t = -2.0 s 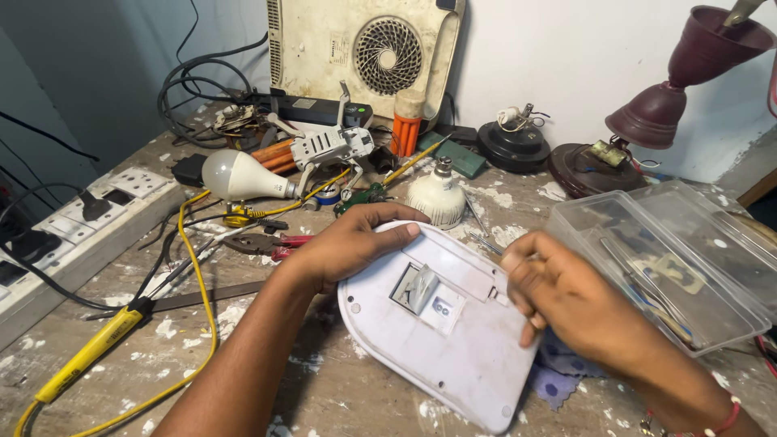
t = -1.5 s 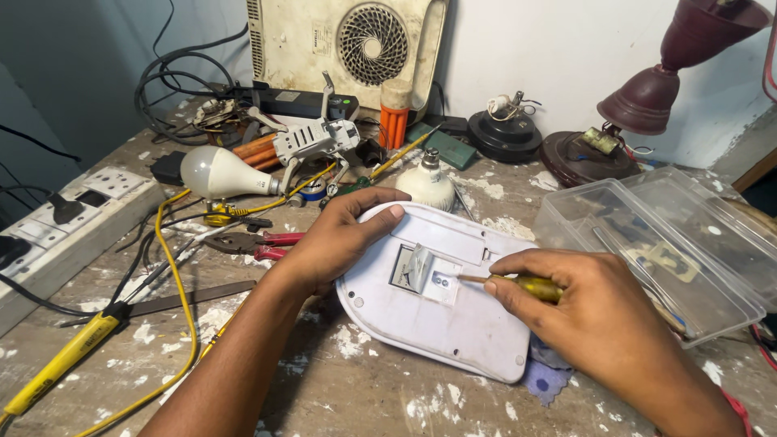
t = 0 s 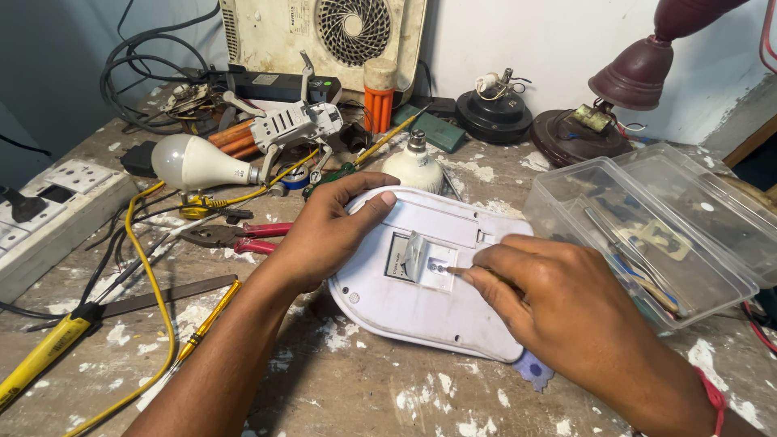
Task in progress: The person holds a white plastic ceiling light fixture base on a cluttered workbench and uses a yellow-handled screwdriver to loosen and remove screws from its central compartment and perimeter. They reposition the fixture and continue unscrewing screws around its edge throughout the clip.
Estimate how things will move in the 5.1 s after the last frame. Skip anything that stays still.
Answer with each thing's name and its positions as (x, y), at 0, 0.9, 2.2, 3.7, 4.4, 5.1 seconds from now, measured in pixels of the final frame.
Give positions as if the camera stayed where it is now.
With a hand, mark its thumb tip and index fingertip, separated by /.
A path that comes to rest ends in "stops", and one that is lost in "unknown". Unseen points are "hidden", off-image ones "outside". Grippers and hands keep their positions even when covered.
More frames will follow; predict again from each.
small yellow tester screwdriver: (467, 273) (495, 266) (487, 261) (490, 253) (461, 268) (493, 293)
left hand: (392, 202)/(398, 188) (393, 202)/(398, 187) (404, 198)/(408, 182) (396, 204)/(399, 190) (399, 203)/(402, 186) (400, 208)/(403, 173)
right hand: (470, 282)/(478, 272) (477, 263)/(489, 225) (535, 282)/(474, 249) (473, 258)/(482, 244) (489, 290)/(456, 259) (484, 304)/(493, 304)

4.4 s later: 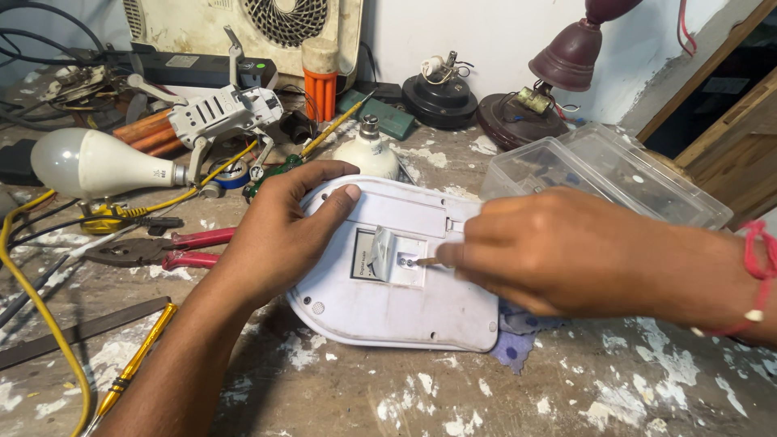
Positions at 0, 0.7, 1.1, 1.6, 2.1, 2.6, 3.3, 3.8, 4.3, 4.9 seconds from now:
white plastic fixture base: (396, 263) (402, 261) (376, 257) (397, 255) stops
small yellow tester screwdriver: (430, 261) (464, 283) (449, 276) (430, 268) (471, 272) (442, 267) (436, 266) (440, 266) (481, 275) (462, 266)
left hand: (355, 196)/(355, 178) (358, 202)/(358, 163) (342, 195)/(340, 160) (362, 192)/(356, 158) (370, 191)/(365, 159) (369, 190)/(359, 160) (368, 191)/(357, 161) stops
right hand: (462, 281)/(424, 252) (456, 296)/(463, 295) (450, 303)/(452, 283) (487, 305)/(454, 254) (432, 273)/(450, 235) (484, 295)/(478, 262) (497, 295)/(447, 260) (459, 297)/(443, 262) (457, 288)/(462, 239) (466, 299)/(474, 240)

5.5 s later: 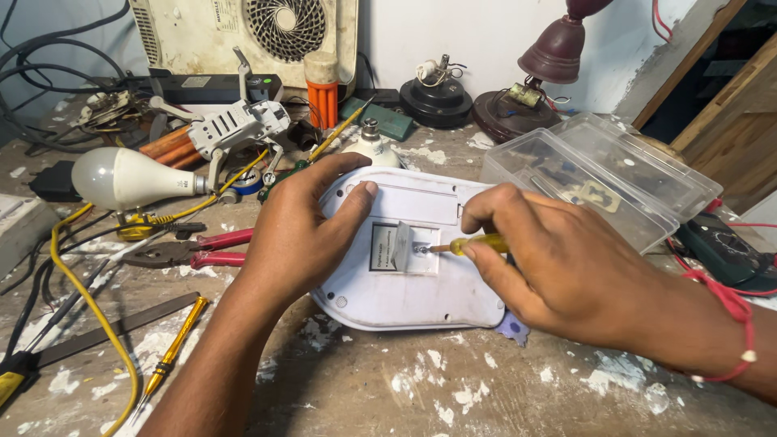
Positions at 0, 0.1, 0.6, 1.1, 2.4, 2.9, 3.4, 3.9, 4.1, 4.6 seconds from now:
white plastic fixture base: (409, 248) (409, 247) (428, 255) (440, 252) (422, 261) (419, 266) (416, 265) (412, 263) (408, 262) (394, 262)
small yellow tester screwdriver: (474, 245) (472, 237) outside (302, 406) (508, 201) (502, 256) (487, 262) (482, 256) (479, 250) (455, 255)
left hand: (371, 187)/(362, 160) (371, 188)/(359, 162) (382, 192)/(376, 175) (389, 192)/(380, 171) (376, 201)/(370, 182) (372, 205)/(366, 184) (372, 205)/(366, 183) (369, 203)/(363, 183) (365, 205)/(360, 185) (355, 205)/(349, 185)
right hand: (466, 254)/(478, 209) (468, 255)/(474, 201) outside outside (511, 215)/(517, 193) (494, 256)/(509, 245) (473, 275)/(490, 248) (474, 273)/(474, 238) (477, 259)/(471, 223) (461, 268)/(459, 228)

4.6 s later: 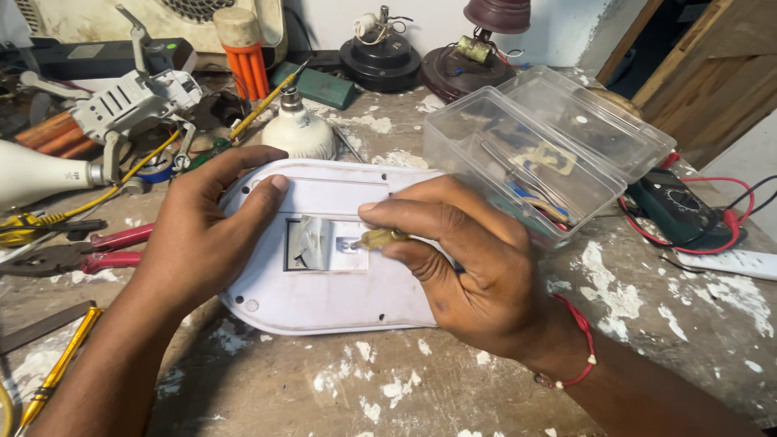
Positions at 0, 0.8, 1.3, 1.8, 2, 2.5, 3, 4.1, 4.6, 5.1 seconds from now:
white plastic fixture base: (334, 245) (331, 245) (337, 245) (340, 245) (336, 245) (337, 246) (346, 246) (350, 246) (335, 242) (341, 241)
small yellow tester screwdriver: (379, 239) (381, 229) (384, 227) (387, 228) (386, 229) (391, 227) (389, 231) (420, 215) (488, 184) (473, 249)
right hand: (382, 255)/(372, 212) (369, 247)/(377, 191) (398, 228)/(391, 184) (400, 234)/(398, 191) (382, 243)/(385, 190) (384, 236)/(392, 182) (404, 236)/(404, 185) (450, 217)/(454, 186) (511, 188)/(522, 177) (452, 215)/(476, 192)

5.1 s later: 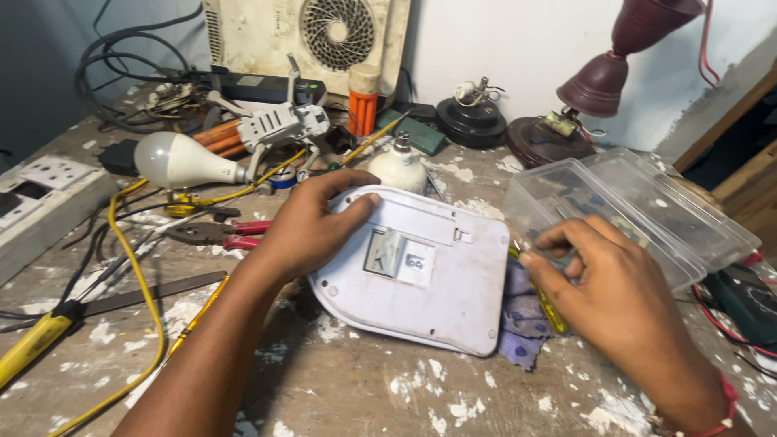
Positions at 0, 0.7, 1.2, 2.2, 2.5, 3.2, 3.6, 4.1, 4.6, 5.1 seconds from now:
white plastic fixture base: (413, 267) (423, 274) (435, 281) (430, 281) (430, 281) (438, 283) (378, 293) (375, 291) (384, 290) (385, 289)
large yellow-handled screwdriver: (515, 251) (515, 251) (515, 251) (515, 251) (515, 251) (515, 251) (515, 251) (507, 236) (510, 220) (520, 269)
left hand: (375, 202)/(369, 183) (388, 205)/(383, 184) (401, 211)/(398, 189) (400, 209)/(395, 188) (399, 210)/(396, 191) (405, 212)/(401, 190) (354, 213)/(358, 198) (350, 213)/(353, 198) (358, 213)/(359, 196) (360, 211)/(359, 193)
right hand: (522, 263)/(547, 248) (454, 274)/(435, 259) (463, 289)/(452, 267) (445, 287)/(459, 276) (443, 282)/(451, 267) (489, 241)/(485, 222) (511, 255)/(515, 240) (504, 249)/(521, 231) (510, 238)/(504, 209) (524, 283)/(531, 266)

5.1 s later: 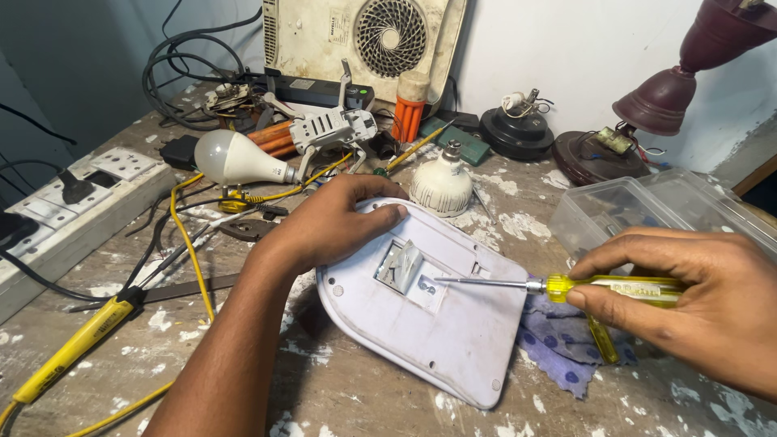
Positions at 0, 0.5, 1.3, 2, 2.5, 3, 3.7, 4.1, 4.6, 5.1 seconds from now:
white plastic fixture base: (422, 297) (420, 295) (412, 289) (408, 290) (406, 290) (411, 293) (422, 298) (424, 304) (425, 305) (432, 302)
large yellow-handled screwdriver: (568, 288) (555, 294) (531, 257) (518, 252) (534, 246) (596, 245) hidden hidden hidden (556, 293)
right hand: (571, 302)/(579, 286) (568, 314)/(562, 290) (553, 265)/(563, 196) (554, 246)/(565, 183) (551, 221)/(542, 182) (600, 248)/(607, 231) (490, 295)/(489, 278) (446, 298)/(446, 282) (450, 300)/(450, 279) (529, 247)/(527, 245)

